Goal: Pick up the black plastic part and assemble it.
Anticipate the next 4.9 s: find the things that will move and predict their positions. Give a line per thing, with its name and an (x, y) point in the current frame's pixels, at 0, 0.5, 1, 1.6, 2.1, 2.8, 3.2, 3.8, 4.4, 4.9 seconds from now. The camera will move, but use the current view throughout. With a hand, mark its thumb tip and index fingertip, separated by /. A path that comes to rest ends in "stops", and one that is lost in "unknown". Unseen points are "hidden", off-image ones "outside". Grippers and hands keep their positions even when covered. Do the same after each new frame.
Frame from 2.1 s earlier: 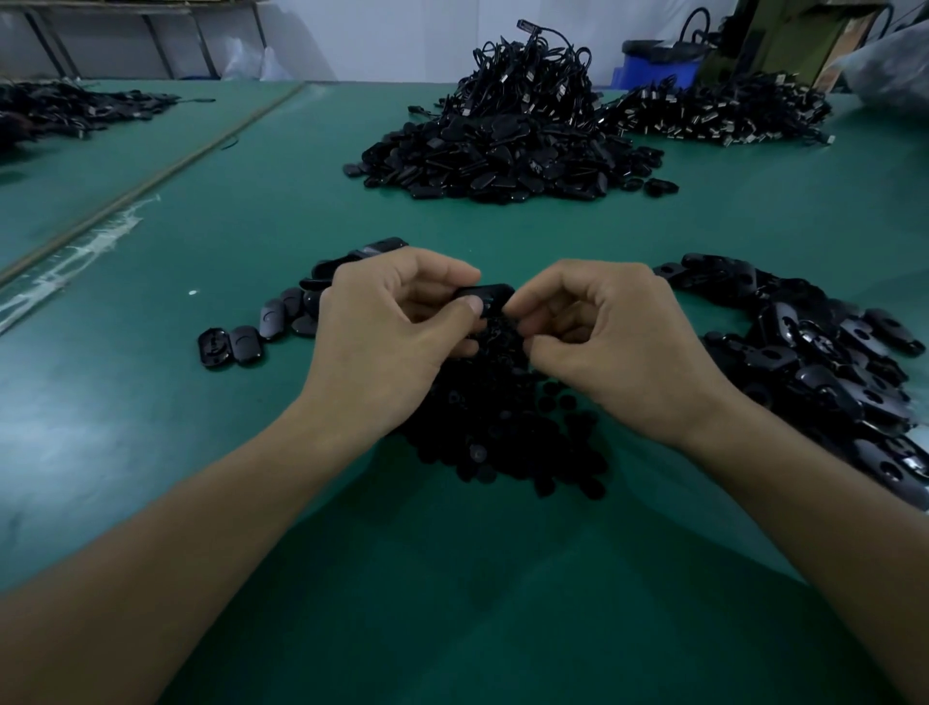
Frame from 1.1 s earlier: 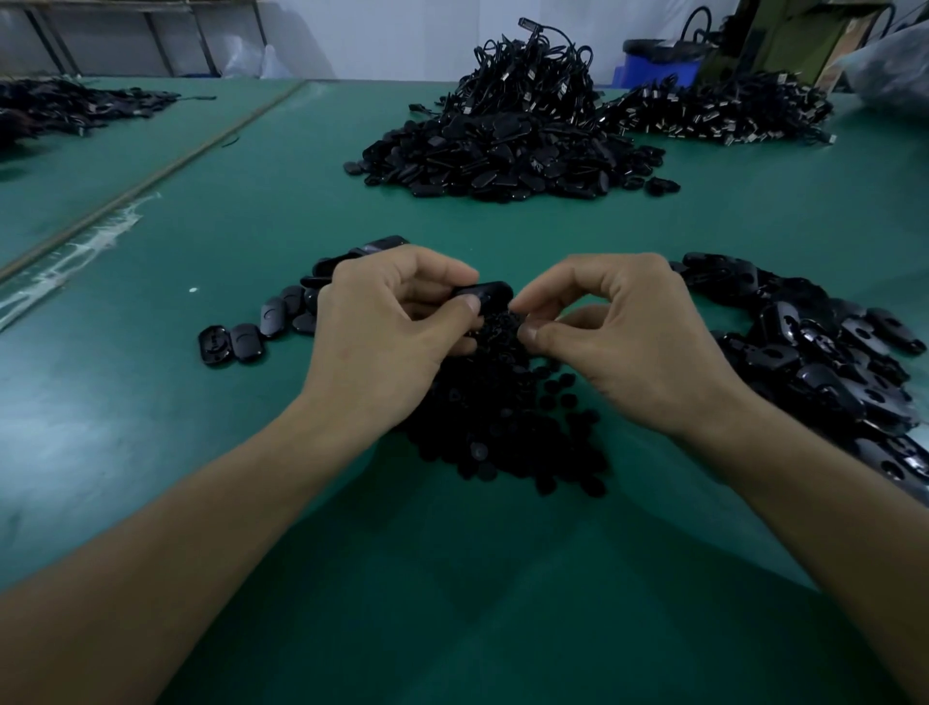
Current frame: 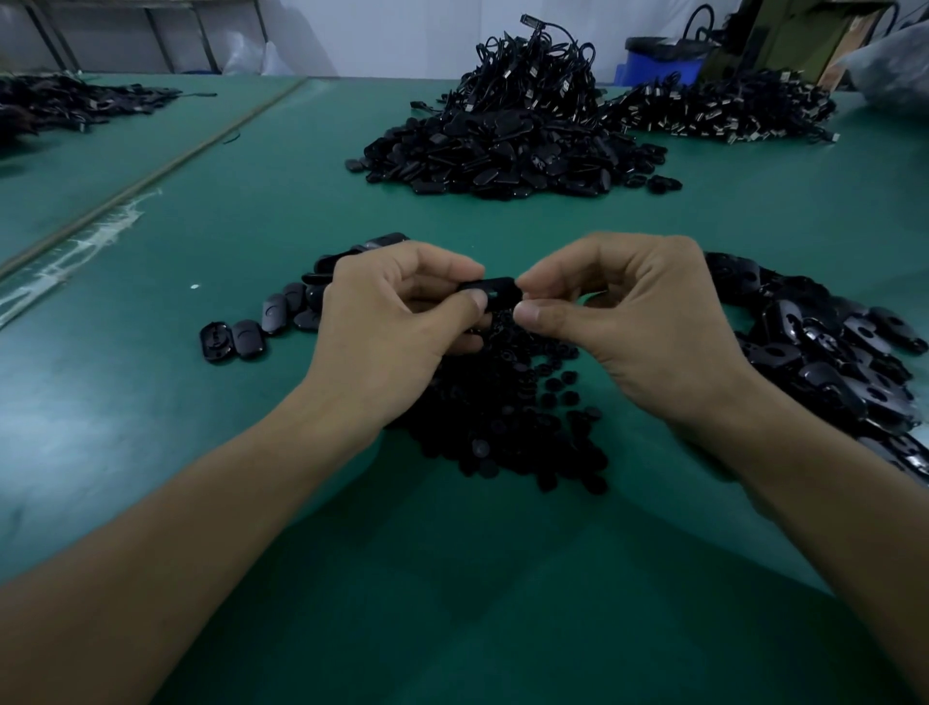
black oval plastic shell: (491, 292) (504, 285) (492, 277) (495, 279) (497, 287) (491, 306) (503, 312) (504, 314) (498, 318) (392, 251)
left hand: (479, 298)/(481, 281) (500, 294)/(497, 275) (481, 281)/(482, 262) (499, 294)/(495, 271) (503, 303)/(505, 272) (499, 316)/(513, 280) (507, 331)/(503, 286) (507, 333)/(500, 303) (504, 336)/(494, 312) (384, 252)/(386, 231)
right hand: (509, 313)/(519, 285) (530, 283)/(538, 259) (547, 263)/(504, 259) (512, 284)/(513, 277) (516, 291)/(511, 281) (516, 307)/(509, 294) (522, 325)/(516, 307) (523, 330)/(519, 315) (514, 335)/(513, 325) (624, 316)/(618, 301)

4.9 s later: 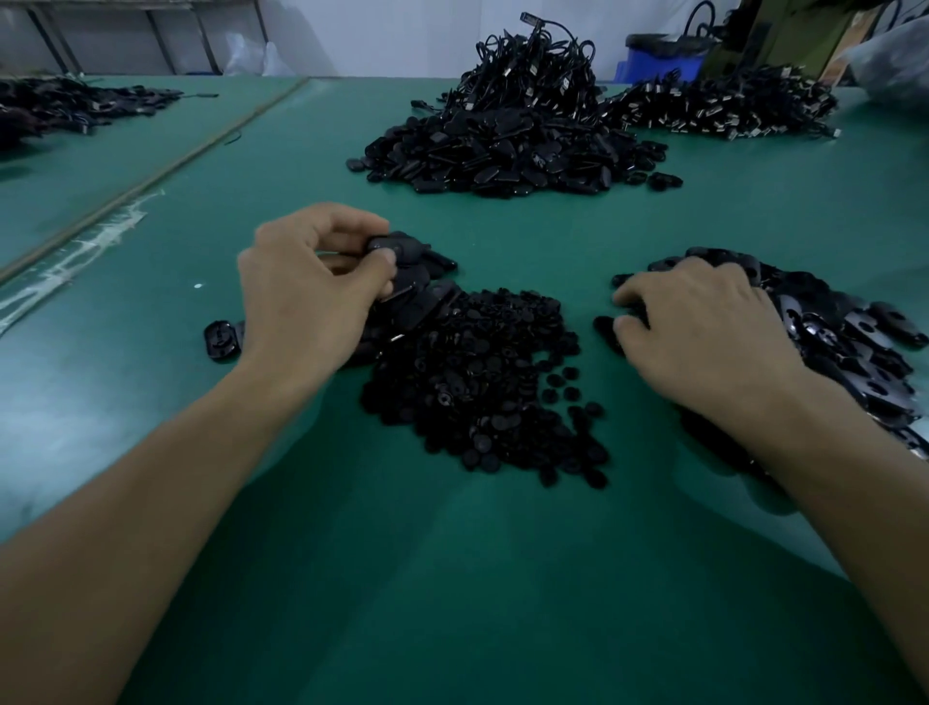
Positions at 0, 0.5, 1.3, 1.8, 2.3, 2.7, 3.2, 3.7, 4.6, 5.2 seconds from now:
black oval plastic shell: (393, 249) (375, 261) hidden hidden hidden hidden hidden hidden hidden hidden
black oval plastic shell: (629, 286) (633, 287) (513, 299) (494, 274) (440, 264) (457, 276) (485, 287) (487, 289) (508, 274) (496, 284)
left hand: (385, 249)/(386, 228) (394, 262)/(376, 250) (492, 297)/(498, 285) (504, 293)/(489, 256) (453, 265)/(446, 216) (475, 293)/(469, 274) (479, 302)/(485, 279) (477, 297)/(490, 271) (508, 294)/(517, 253) (497, 298)/(508, 271)
right hand: (623, 311)/(618, 297) (646, 292)/(617, 263) (530, 301)/(535, 273) (520, 292)/(533, 270) (510, 351)/(523, 360) (521, 340)/(519, 359) (520, 314)/(514, 287) (520, 290)/(528, 284) (530, 279)/(534, 274) (516, 294)/(503, 277)

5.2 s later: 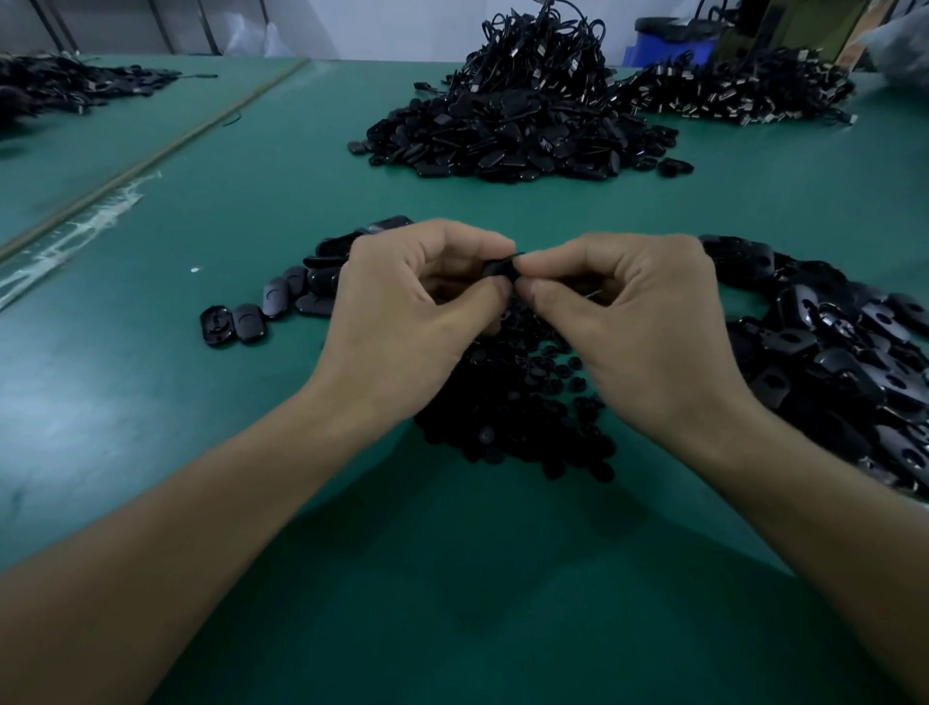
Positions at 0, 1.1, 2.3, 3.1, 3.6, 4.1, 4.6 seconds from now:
black oval plastic shell: (502, 269) (508, 289) (387, 250) hidden hidden hidden hidden
black oval plastic shell: hidden hidden (636, 302) (531, 300) (513, 277) (518, 274) (503, 267)
left hand: (504, 283)/(515, 254) (508, 297)/(506, 274) (401, 241)/(391, 227) (519, 259)/(519, 291) (491, 283)/(493, 258) (495, 280)/(500, 264) (479, 270)/(487, 252)
right hand: (524, 279)/(511, 262) (525, 306)/(527, 290) (619, 306)/(599, 295) (510, 308)/(503, 288) (527, 284)/(531, 258) (539, 274)/(542, 267) (546, 267)/(539, 249)

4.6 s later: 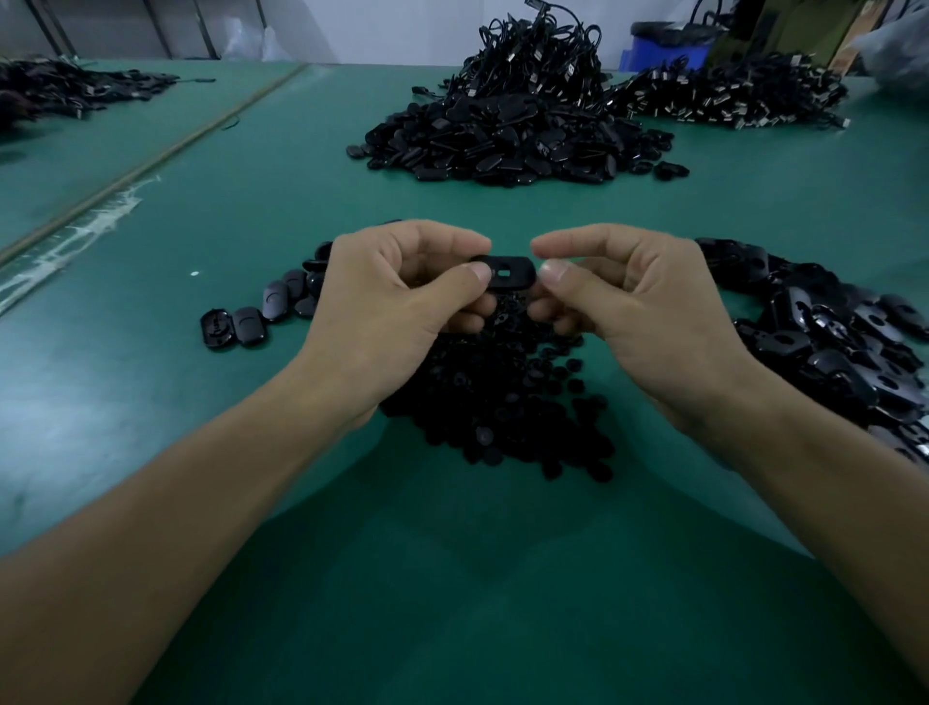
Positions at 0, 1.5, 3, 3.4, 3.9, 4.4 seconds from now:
black oval plastic shell: (502, 272) (491, 277) (509, 282) (516, 282) (518, 290) (497, 300)
left hand: (478, 275)/(486, 257) (474, 283)/(482, 265) (500, 295)/(505, 271) (506, 301)/(519, 273) (521, 308)/(532, 278) (501, 312)/(510, 284)
right hand: (544, 272)/(537, 254) (533, 311)/(529, 313) (523, 284)/(514, 256) (530, 287)/(556, 269) (530, 293)/(565, 276) (526, 306)/(538, 305)

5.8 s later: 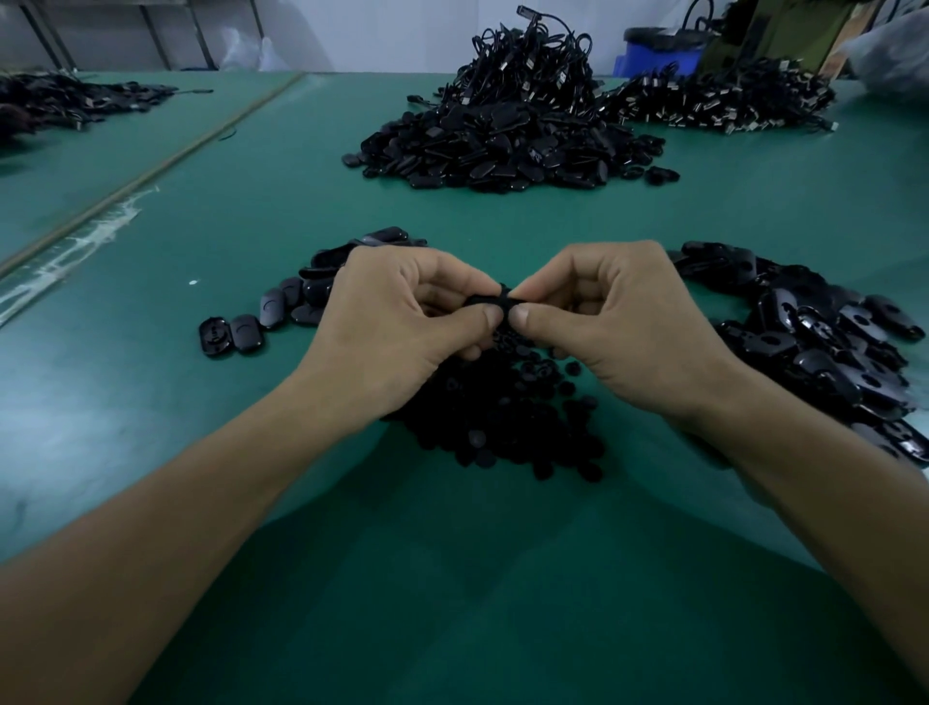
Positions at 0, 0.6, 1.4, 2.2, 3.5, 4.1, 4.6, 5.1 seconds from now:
black oval plastic shell: (496, 304) (400, 253) hidden hidden hidden hidden hidden hidden
black oval plastic shell: hidden hidden (596, 310) (509, 281) (478, 282) (492, 283) (498, 279) (489, 298)
left hand: (492, 316)/(495, 303) (395, 249)/(398, 227) (421, 259)/(419, 267) (494, 290)/(493, 276) (467, 288)/(471, 271) (482, 296)/(488, 273) (496, 295)/(501, 266) (492, 309)/(511, 280)
right hand: (510, 315)/(518, 313) (599, 315)/(606, 307) (592, 310)/(567, 280) (529, 277)/(533, 264) (515, 301)/(498, 275) (516, 281)/(513, 273) (514, 282)/(513, 270) (511, 298)/(505, 297)

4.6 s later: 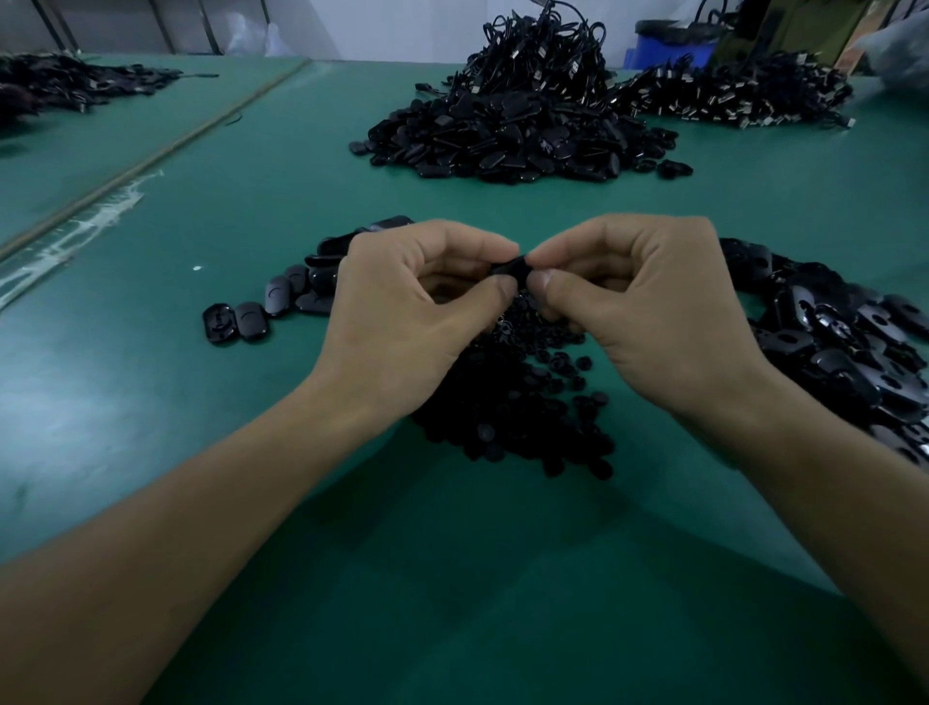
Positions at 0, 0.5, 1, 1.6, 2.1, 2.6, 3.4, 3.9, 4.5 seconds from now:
black oval plastic shell: (511, 270) (501, 289) (492, 294) (503, 293) (512, 295) (508, 301) (398, 265) hidden hidden
black oval plastic shell: hidden hidden hidden hidden hidden hidden (613, 288) (598, 278) (524, 275)
left hand: (507, 286)/(515, 257) (503, 301)/(524, 271) (501, 293)/(529, 263) (521, 309)/(521, 254) (514, 313)/(512, 284) (508, 315)/(508, 293) (414, 257)/(396, 237) (434, 251)/(425, 253) (512, 284)/(513, 263)
right hand: (527, 274)/(527, 261) (524, 290)/(518, 289) (540, 291)/(539, 294) (524, 302)/(521, 286) (525, 306)/(528, 299) (522, 312)/(527, 308) (610, 291)/(605, 286) (602, 264)/(583, 241) (541, 262)/(553, 259)

